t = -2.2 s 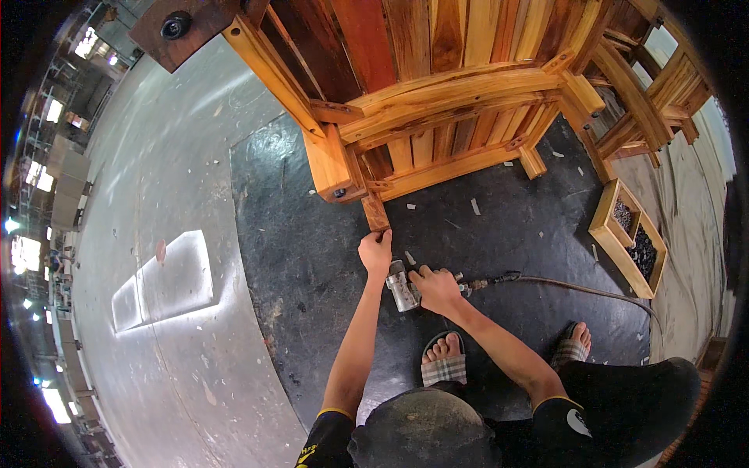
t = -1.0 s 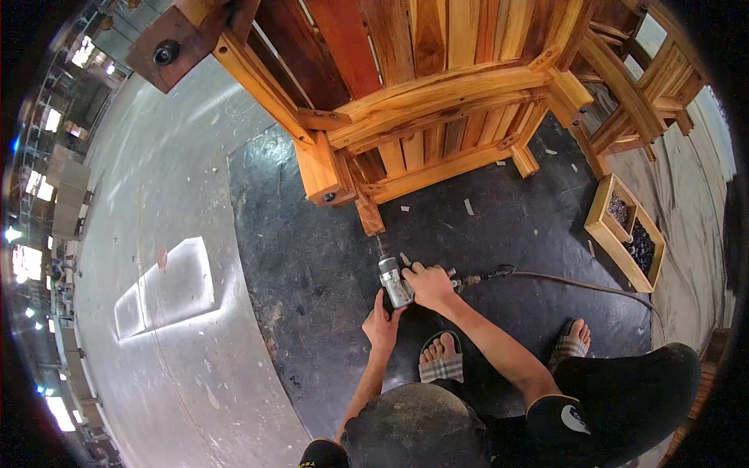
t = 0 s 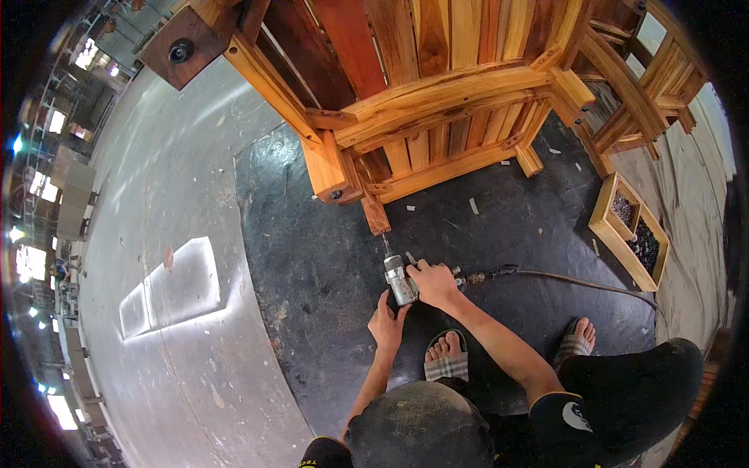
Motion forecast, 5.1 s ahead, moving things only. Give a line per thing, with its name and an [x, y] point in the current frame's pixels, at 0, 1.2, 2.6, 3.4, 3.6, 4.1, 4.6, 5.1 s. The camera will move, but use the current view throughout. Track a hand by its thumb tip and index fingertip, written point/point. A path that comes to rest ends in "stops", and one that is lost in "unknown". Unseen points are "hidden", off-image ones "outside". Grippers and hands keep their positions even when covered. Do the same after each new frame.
silver pneumatic screwdriver with air hose: [400, 283] [406, 319] [401, 316] [399, 318] [402, 316] [409, 327] [414, 313] [411, 307]
small metal screw: hidden [373, 258] [368, 249] [365, 252] [360, 248] [372, 249] [384, 249] [380, 243]
left hand: [406, 306]/[387, 293] [376, 245]/[372, 256] [339, 272]/[353, 275] [354, 235]/[369, 242] [353, 242]/[365, 246] [410, 253]/[402, 242] [375, 240]/[382, 241] [377, 230]/[382, 245]
right hand: [422, 287]/[412, 269] [435, 313]/[419, 300] [431, 312]/[416, 295] [430, 314]/[413, 299] [433, 312]/[417, 297] [436, 322]/[421, 310] [442, 311]/[427, 297] [440, 304]/[424, 289]

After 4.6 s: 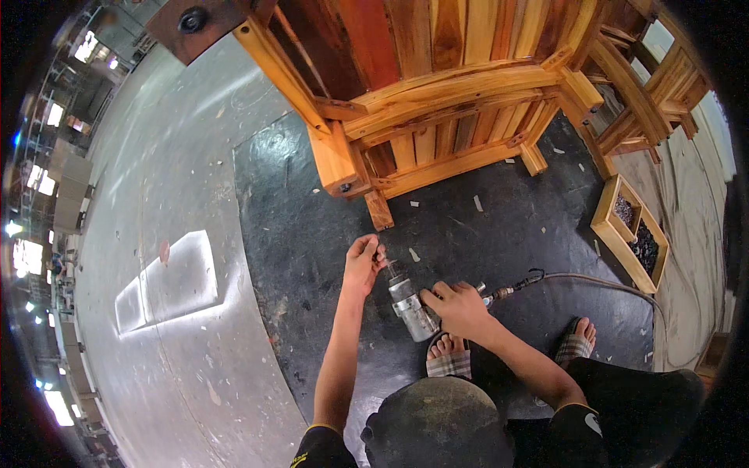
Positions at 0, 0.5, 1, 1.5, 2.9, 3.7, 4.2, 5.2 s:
left hand: [373, 237]/[379, 238] [375, 227]/[380, 243] [371, 244]/[383, 246] [349, 274]/[357, 272] [371, 232]/[377, 245] [391, 262]/[385, 272] [397, 268]/[388, 269] [376, 269]/[381, 274]

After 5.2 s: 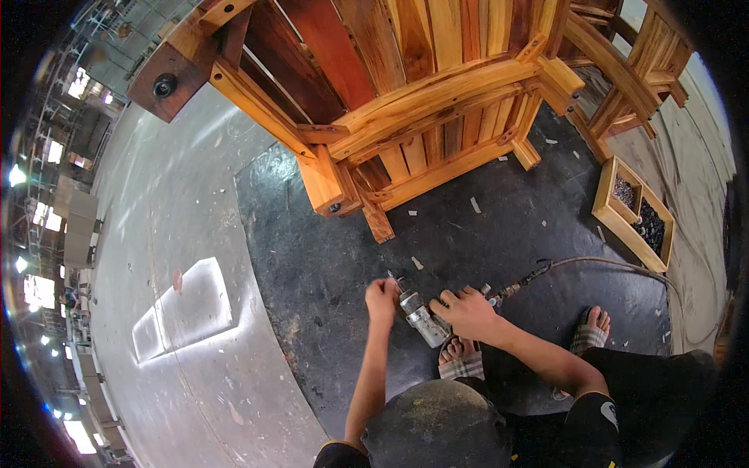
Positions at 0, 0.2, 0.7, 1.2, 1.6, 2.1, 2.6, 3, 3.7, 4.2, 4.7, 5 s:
small black plastic foot cap: hidden hidden [385, 261] [387, 264] [387, 264] [381, 272] [379, 258] [382, 267] [385, 273] stops
left hand: [382, 279]/[387, 284] [374, 256]/[382, 260] [382, 254]/[389, 263] [383, 255]/[390, 264] [381, 255]/[391, 263] [369, 265]/[382, 264] [372, 247]/[380, 255] [381, 255]/[382, 260] [385, 264]/[384, 268] stops

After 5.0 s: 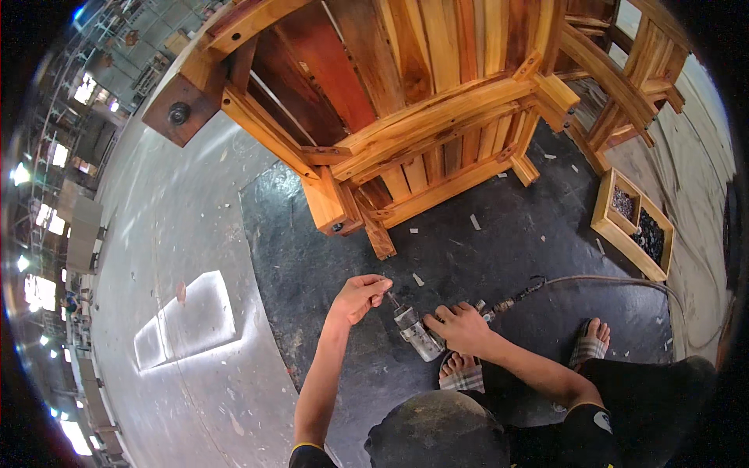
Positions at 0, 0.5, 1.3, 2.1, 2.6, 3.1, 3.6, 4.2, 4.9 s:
silver pneumatic screwdriver with air hose: [419, 336] [393, 317] [391, 314] [389, 316] [390, 314] [390, 313] [392, 307] [403, 309] [441, 304]
small black plastic foot cap: [387, 290] [356, 241] [355, 234] [354, 233] [357, 233] [355, 232] [355, 232] hidden hidden
left hand: [387, 280]/[389, 283] [368, 238]/[369, 245] [365, 233]/[366, 239] [347, 232]/[364, 235] [351, 231]/[364, 234] [347, 232]/[362, 235] [403, 294]/[376, 276] [372, 285]/[380, 284] [589, 230]/[591, 217]
right hand: [446, 330]/[431, 320] [427, 319]/[409, 298] [423, 318]/[408, 295] [420, 316]/[405, 296] [424, 316]/[407, 295] [422, 314]/[408, 296] [422, 316]/[411, 297] [433, 316]/[425, 296] [458, 319]/[454, 308]

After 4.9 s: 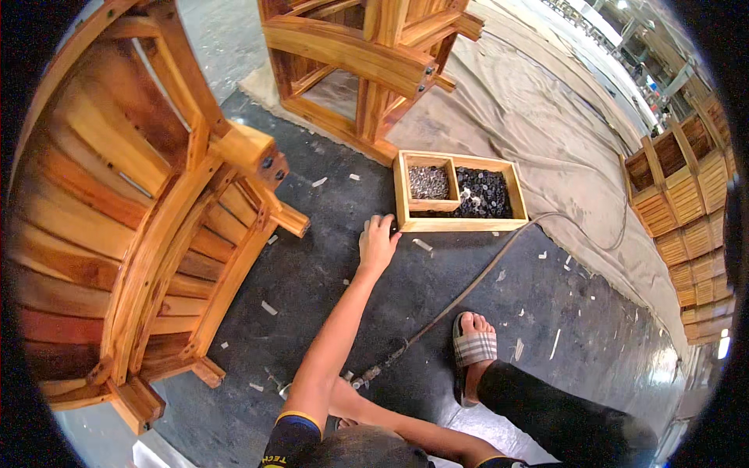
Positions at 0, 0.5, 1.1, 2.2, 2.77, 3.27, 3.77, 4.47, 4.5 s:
silver pneumatic screwdriver with air hose: [290, 392] [317, 401] [259, 442] [255, 444] stops
left hand: [395, 232]/[389, 218] [256, 338]/[261, 334] [167, 413]/[185, 411] [163, 408]/[179, 411] [158, 416]/[175, 409] [163, 416]/[177, 408] [164, 410]/[174, 414] [183, 427]/[184, 419] [195, 439]/[189, 426]
right hand: [315, 395]/[304, 388] [331, 400]/[320, 387] [279, 456]/[256, 436] [266, 446]/[245, 432] [263, 453]/[243, 438] [266, 451]/[243, 436] [263, 445]/[238, 431] stops

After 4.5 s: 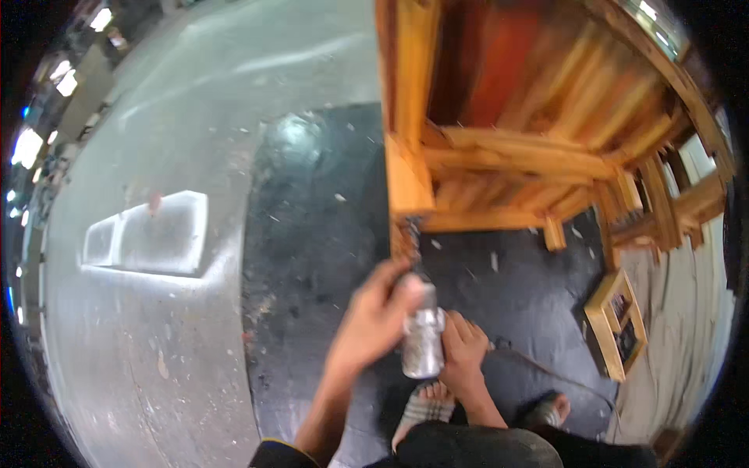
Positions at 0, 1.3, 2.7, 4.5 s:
silver pneumatic screwdriver with air hose: [423, 333] [421, 327] [419, 318] outside
wooden tray of screws and black caps: [617, 324] [617, 324] [617, 324] [593, 322]
left hand: [426, 284]/[412, 266] [444, 309]/[424, 280] [442, 300]/[426, 277] [568, 311]/[563, 317]
right hand: [434, 341]/[439, 318] [430, 339]/[439, 314] [428, 332]/[439, 308] outside

